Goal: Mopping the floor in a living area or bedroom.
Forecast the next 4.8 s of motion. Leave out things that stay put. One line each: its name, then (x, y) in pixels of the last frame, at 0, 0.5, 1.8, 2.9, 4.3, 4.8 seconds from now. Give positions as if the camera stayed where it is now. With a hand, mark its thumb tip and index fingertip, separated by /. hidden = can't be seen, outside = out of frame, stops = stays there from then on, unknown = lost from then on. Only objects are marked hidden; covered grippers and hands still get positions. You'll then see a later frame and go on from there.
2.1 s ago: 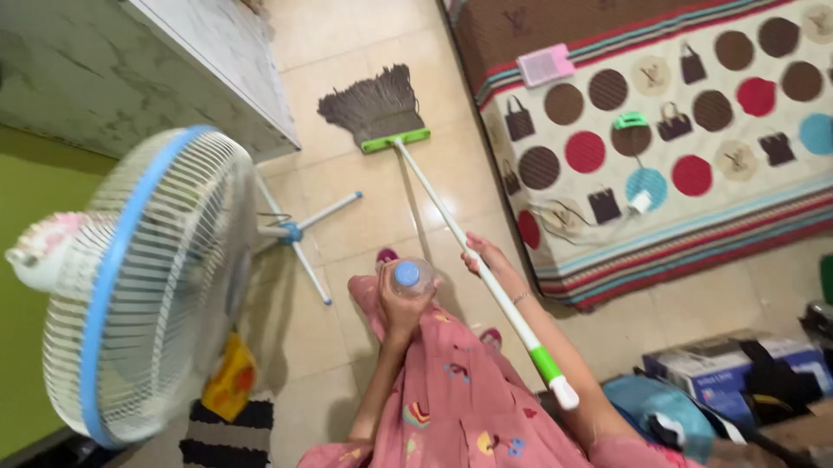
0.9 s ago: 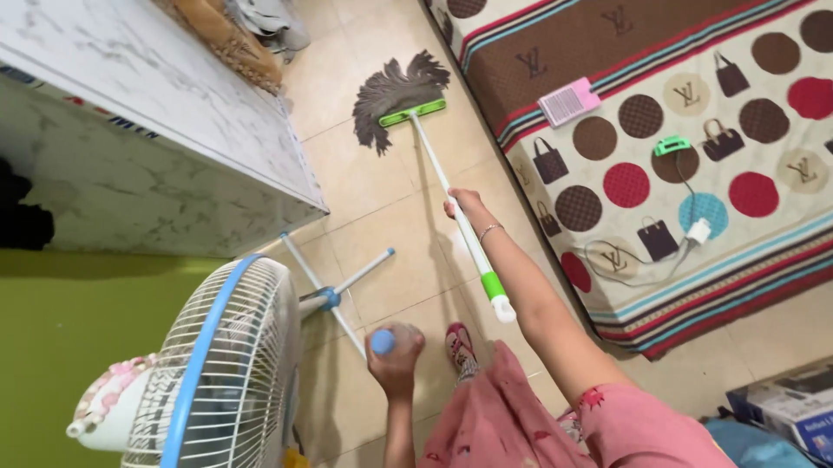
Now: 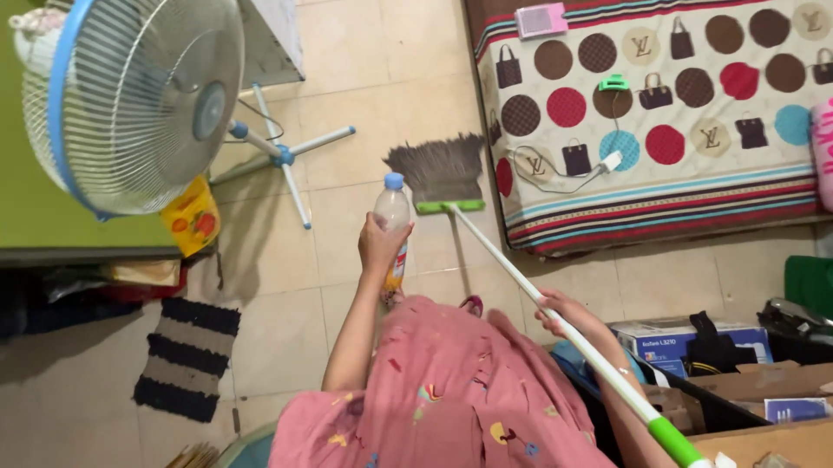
string mop with white and green handle: (501, 260) (502, 287) (464, 227) (493, 284) (377, 180) (362, 216)
plastic bottle with blue cap: (392, 227) (318, 223) (336, 217) (430, 266) (311, 229) (296, 243)
left hand: (412, 225)/(382, 222) (345, 222)/(315, 212) (356, 213)/(332, 210) (449, 273)/(426, 260) (331, 237)/(307, 222) (317, 253)/(295, 235)
right hand: (541, 298)/(536, 290) (537, 333)/(533, 315) (481, 282)/(487, 261) (536, 381)/(534, 362) (384, 227)/(385, 223) (360, 259)/(363, 254)

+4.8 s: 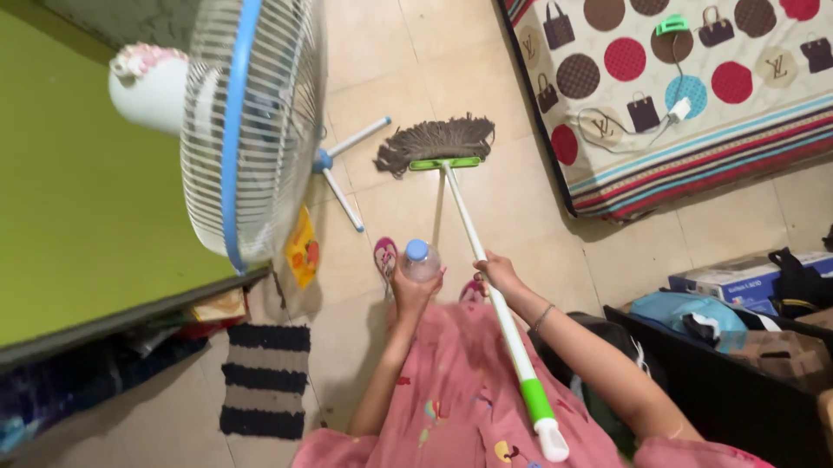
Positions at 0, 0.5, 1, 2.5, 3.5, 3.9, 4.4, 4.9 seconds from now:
string mop with white and green handle: (466, 218) (427, 92) (438, 194) (390, 317) (462, 289) (469, 313) (402, 407) (522, 336)
plastic bottle with blue cap: (419, 261) (373, 240) (370, 270) (272, 360) (329, 348) (374, 319) (393, 390) (410, 369)
left hand: (445, 269)/(414, 253) (389, 247)/(369, 220) (390, 282)/(375, 255) (284, 383)/(281, 351) (335, 371)/(338, 340) (380, 342)/(385, 312) (387, 413)/(402, 387) (411, 392)/(420, 366)
right hand: (475, 264)/(472, 258) (428, 139)/(441, 128) (437, 241)/(449, 229) (368, 349)/(379, 338) (429, 320)/(442, 311) (440, 349)/(444, 341) outside/(355, 458) (481, 342)/(481, 342)

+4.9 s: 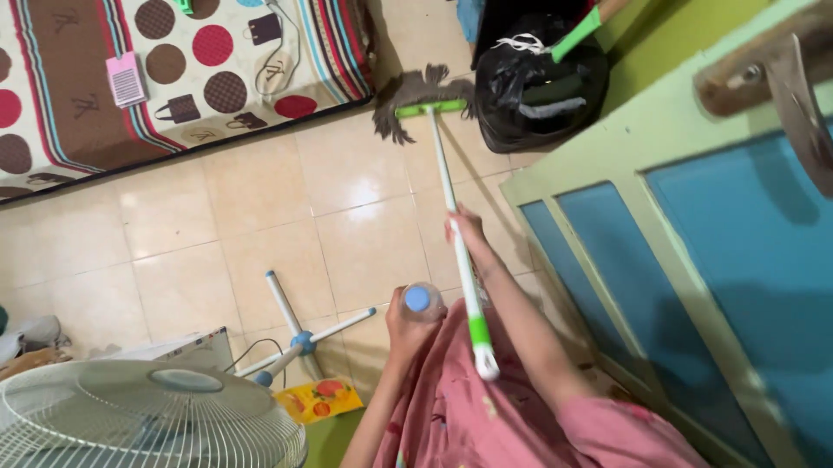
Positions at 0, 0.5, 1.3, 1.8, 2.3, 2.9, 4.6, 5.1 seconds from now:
string mop with white and green handle: (444, 169) (442, 106) (471, 349) (444, 320) (435, 333) outside hidden hidden
plastic bottle with blue cap: (422, 304) (399, 299) (437, 439) outside outside outside hidden hidden
white and blue pedestal fan: (150, 419) (150, 419) (150, 419) (150, 419) (150, 419) (150, 419) (218, 300) (223, 177)
left hand: (445, 305)/(422, 293) (423, 292)/(395, 287) (465, 442)/(435, 428) outside/(439, 466) outside outside unknown
right hand: (448, 212)/(448, 212) (444, 138)/(448, 138) (497, 394)/(494, 383) (478, 353)/(471, 345) (434, 345)/(437, 347) outside (241, 343)/(230, 313) (198, 251)/(198, 212)

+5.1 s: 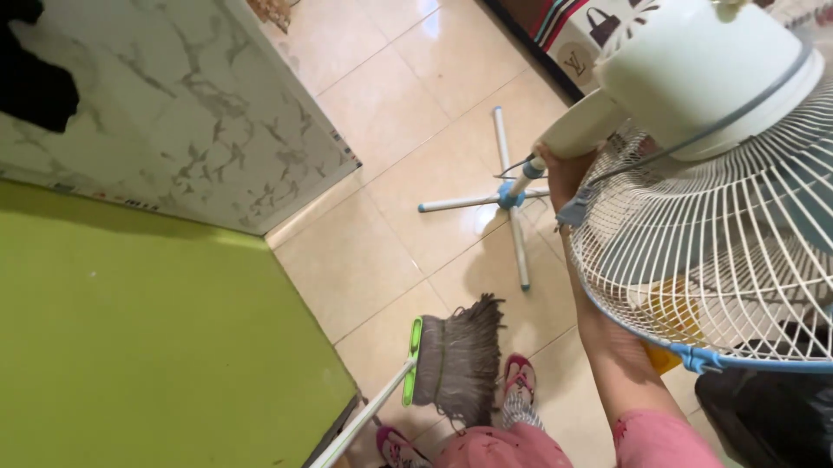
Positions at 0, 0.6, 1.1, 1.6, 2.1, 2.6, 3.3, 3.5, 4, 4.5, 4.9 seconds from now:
string mop with white and green handle: hidden (399, 394) outside outside outside outside outside outside outside outside outside
plastic bottle with blue cap: hidden hidden outside outside (464, 358) (407, 361) (284, 367) outside outside outside outside
white and blue pedestal fan: (696, 156) (746, 106) (714, 173) stops
right hand: (535, 148)/(592, 130) (551, 163)/(568, 151) outside outside (451, 373)/(441, 346) unknown

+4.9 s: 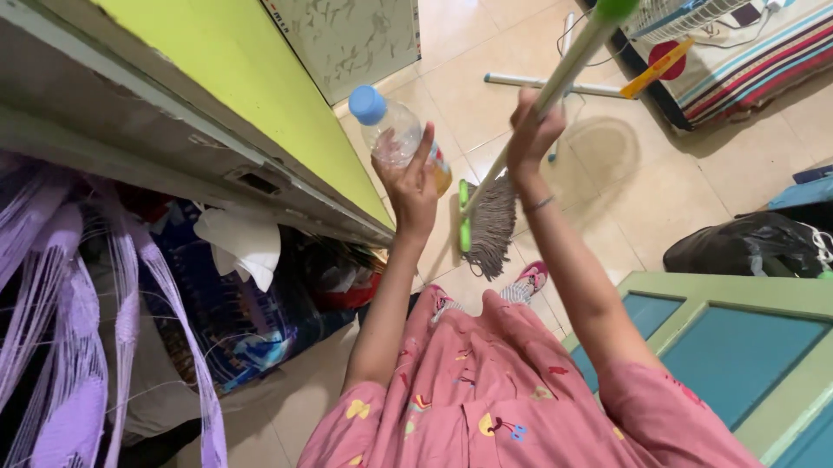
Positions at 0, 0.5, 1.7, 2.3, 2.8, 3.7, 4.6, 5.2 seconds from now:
string mop with white and green handle: (505, 156) (541, 107) (500, 183) (469, 80) (542, 203) (410, 102) (513, 225) (403, 127)
plastic bottle with blue cap: (401, 140) (394, 145) (462, 200) (417, 123) (471, 189) (399, 192) (464, 237) (398, 233)
left hand: (429, 162)/(431, 127) (418, 176)/(425, 139) (474, 214)/(441, 199) (437, 137)/(408, 112) (489, 197)/(457, 181) (416, 199)/(389, 182) (480, 241)/(451, 229) (409, 248)/(388, 220)
right hand: (529, 88)/(526, 122) (597, 17)/(593, 51) (529, 235)/(525, 235) (487, 116)/(484, 108) (576, 231)/(571, 231) (436, 143)/(432, 140) (559, 265)/(553, 265) (424, 175)/(424, 172)

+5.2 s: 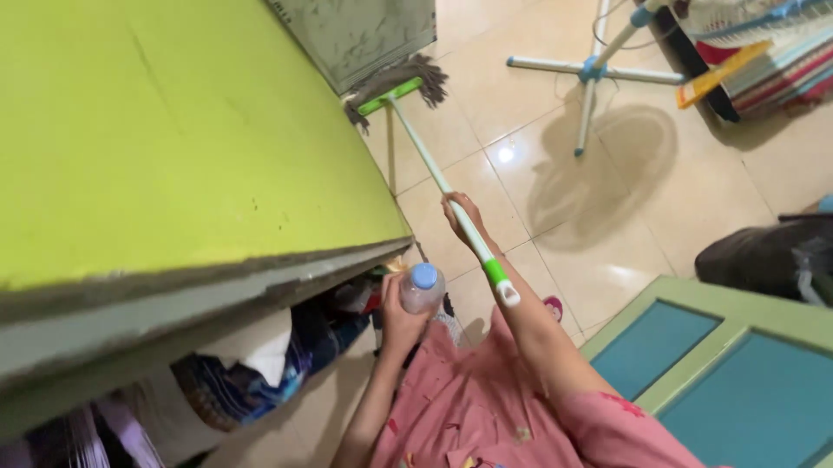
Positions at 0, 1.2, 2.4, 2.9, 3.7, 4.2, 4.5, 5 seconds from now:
string mop with white and green handle: (423, 152) (506, 373) (543, 312) (505, 392) (485, 374) (518, 266) (502, 327) outside
plastic bottle with blue cap: (422, 289) (459, 371) (468, 403) outside (348, 467) (396, 411) (372, 439) outside
left hand: (433, 305)/(410, 275) (466, 393)/(458, 356) (481, 418)/(473, 384) outside outside/(349, 446) (405, 420)/(394, 395) (381, 451)/(376, 422) outside/(360, 465)
right hand: (447, 205)/(447, 201) outside (519, 364)/(520, 360) (484, 457)/(485, 453) (459, 441)/(460, 436) (488, 306)/(490, 301) (472, 387)/(474, 382) outside

